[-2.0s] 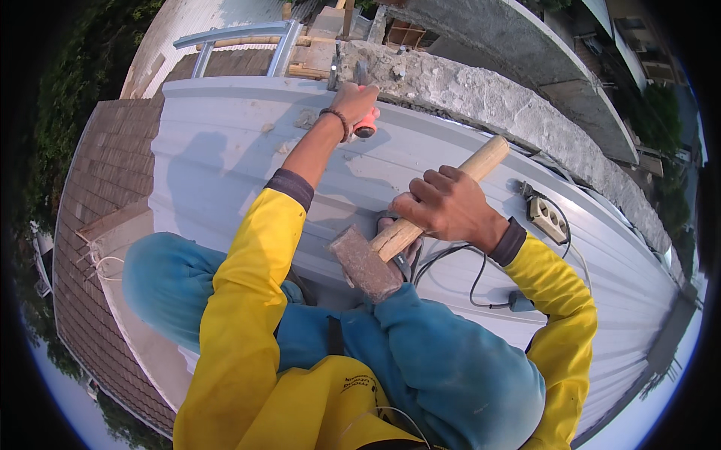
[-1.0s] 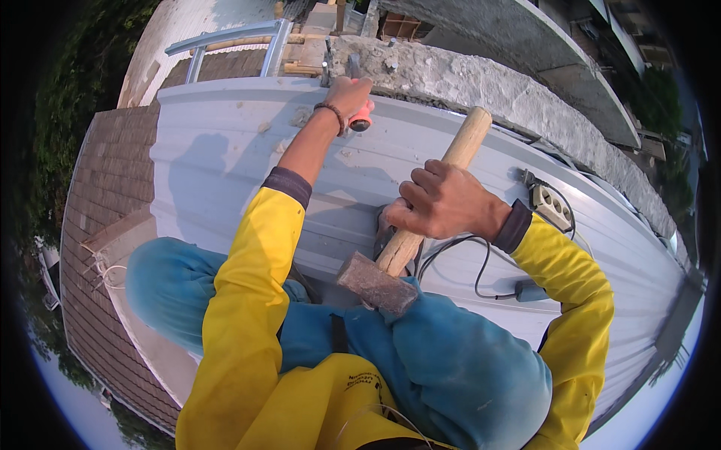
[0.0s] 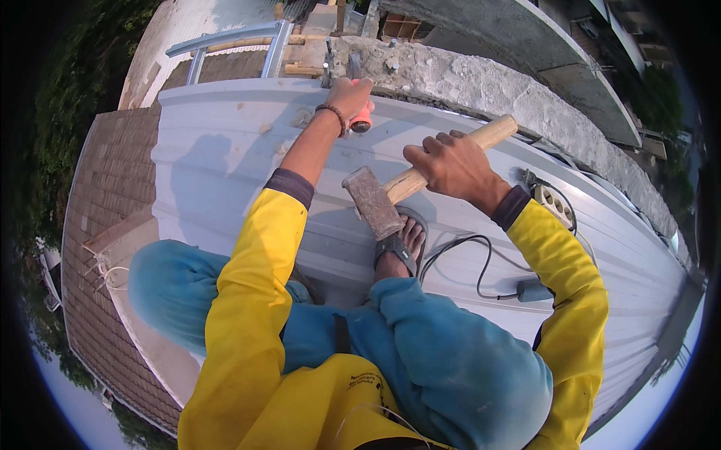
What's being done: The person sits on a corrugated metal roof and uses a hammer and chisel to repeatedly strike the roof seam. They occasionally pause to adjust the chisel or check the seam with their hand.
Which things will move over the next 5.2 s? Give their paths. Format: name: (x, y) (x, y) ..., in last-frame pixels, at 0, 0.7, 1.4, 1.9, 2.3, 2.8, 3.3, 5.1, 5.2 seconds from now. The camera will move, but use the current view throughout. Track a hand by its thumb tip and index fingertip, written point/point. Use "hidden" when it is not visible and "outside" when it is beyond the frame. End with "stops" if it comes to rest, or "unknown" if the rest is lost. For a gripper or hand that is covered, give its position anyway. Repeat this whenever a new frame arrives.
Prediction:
wooden-handled club hammer: (403, 187) (402, 175) (433, 190) (479, 183) (444, 168) (435, 168) (431, 173) (463, 190) (470, 197)
chisel with orange grip: (359, 105) (351, 98) (367, 115) (375, 106) (371, 99) (366, 92) (371, 104) (376, 107) (378, 107)
left hand: (373, 85)/(367, 96) (367, 76)/(363, 91) (375, 94)/(376, 112) (373, 81)/(375, 90) (368, 75)/(372, 86) (360, 71)/(366, 75) (370, 78)/(375, 93) (380, 84)/(378, 92) (379, 82)/(378, 89)
right hand: (418, 175)/(417, 167) (424, 186)/(422, 173) (409, 200)/(409, 215) (448, 179)/(437, 193) (418, 170)/(418, 186) (408, 171)/(408, 185) (406, 179)/(408, 189) (420, 192)/(423, 203) (429, 193)/(431, 205)

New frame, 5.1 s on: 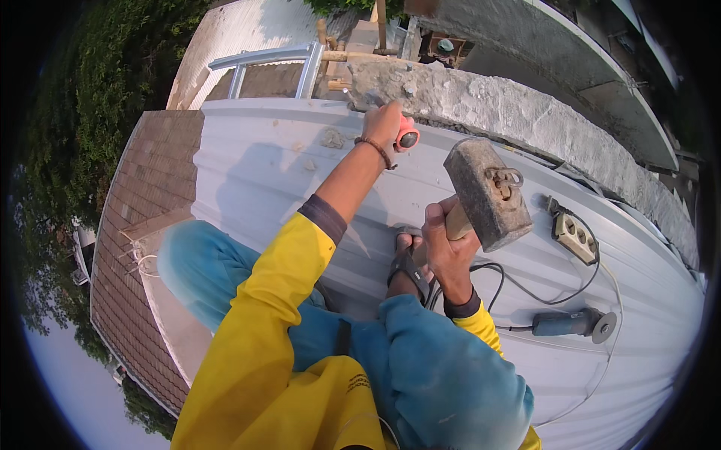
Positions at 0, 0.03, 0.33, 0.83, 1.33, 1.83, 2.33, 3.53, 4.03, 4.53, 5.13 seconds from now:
wooden-handled club hammer: (470, 211) (476, 219) (415, 178) (416, 175) (413, 182) (405, 183) (463, 198) (487, 220) (509, 226) (490, 182) (507, 169)
chisel with orange grip: (397, 126) (398, 126) (401, 111) (395, 110) (390, 112) (370, 104) (401, 108) (373, 114) (452, 121) (454, 113) (459, 99)
left hand: (400, 104)/(399, 111) (399, 102)/(398, 108) (400, 93)/(400, 99) (394, 91)/(396, 96) (395, 95)/(397, 103) (385, 94)/(385, 100) (404, 88)/(404, 96) (389, 93)/(390, 103) (454, 100)/(454, 105) (453, 92)/(456, 97) (449, 81)/(452, 83)
right hand: (427, 211)/(430, 222) (434, 213)/(437, 224) (392, 189)/(398, 196) (386, 183)/(391, 194) (384, 189)/(386, 200) (379, 192)/(383, 202) (418, 189)/(426, 198) (453, 213)/(455, 224) (474, 215)/(476, 225) (457, 185)/(461, 201) (476, 167)/(473, 179)

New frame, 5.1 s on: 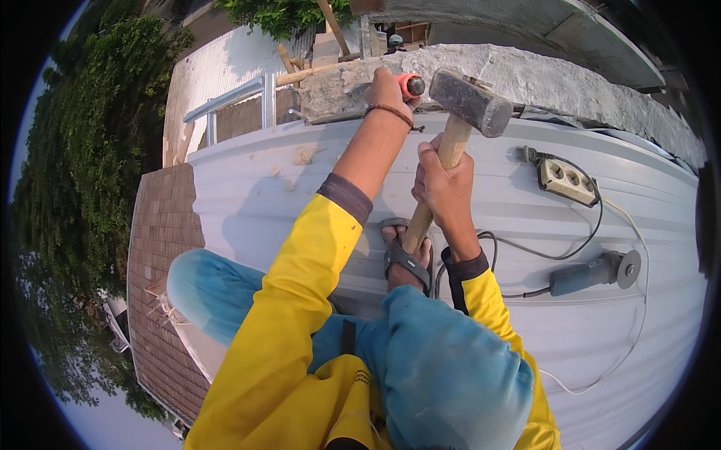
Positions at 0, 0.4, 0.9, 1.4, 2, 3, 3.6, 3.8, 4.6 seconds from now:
wooden-handled club hammer: (456, 137) (525, 178) (494, 186) (456, 188) (458, 190) (466, 223) (410, 180) (429, 251) (397, 184)
chisel with orange grip: (401, 85) (425, 138) (386, 156) (357, 167) (332, 160) (376, 123) (368, 123) (371, 125) (361, 122)
left hand: (385, 72)/(390, 73) (431, 122)/(435, 132) (365, 179)/(393, 124) (330, 182)/(353, 134) (340, 143)/(342, 151) (367, 98)/(375, 106) (366, 99)/(373, 109) (364, 100)/(371, 109) (359, 101)/(366, 112)
right hand: (423, 146)/(424, 158) (479, 180)/(479, 191) (471, 188)/(473, 197) (444, 192)/(442, 192) (450, 198)/(443, 207) (416, 192)/(418, 188) (416, 195)/(422, 184) (412, 229)/(426, 221) (406, 195)/(411, 193)

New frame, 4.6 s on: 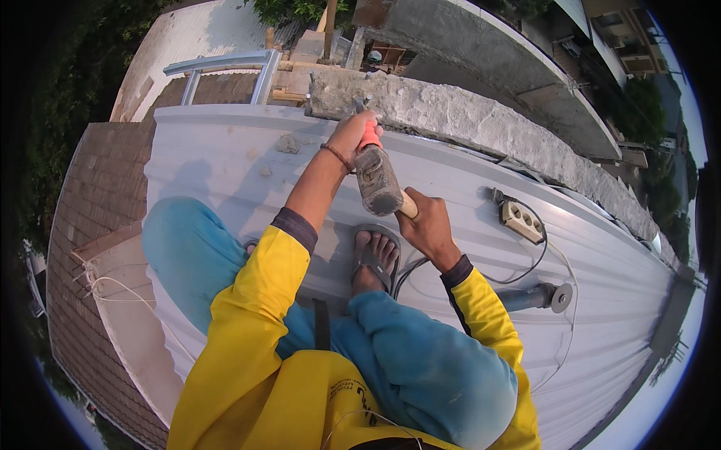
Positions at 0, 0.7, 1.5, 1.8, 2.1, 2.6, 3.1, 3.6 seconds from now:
wooden-handled club hammer: (392, 193) (393, 288) (371, 217) (378, 187) (370, 284) (356, 273) (350, 272) (358, 243)
chisel with orange grip: (367, 129) (358, 134) (354, 131) (354, 128) (351, 130) (343, 124) stops
left hand: (373, 110)/(375, 121) (364, 109)/(365, 121) (365, 107)/(364, 117) (364, 107)/(364, 119) (363, 108)/(362, 117) (359, 104)/(357, 112) stops
right hand: (398, 205)/(402, 204) (383, 247)/(399, 241) (382, 227)/(387, 217) (386, 206)/(389, 196) (381, 244)/(384, 231) (378, 240)/(371, 226) (363, 240)/(358, 224) (372, 207)/(374, 200)

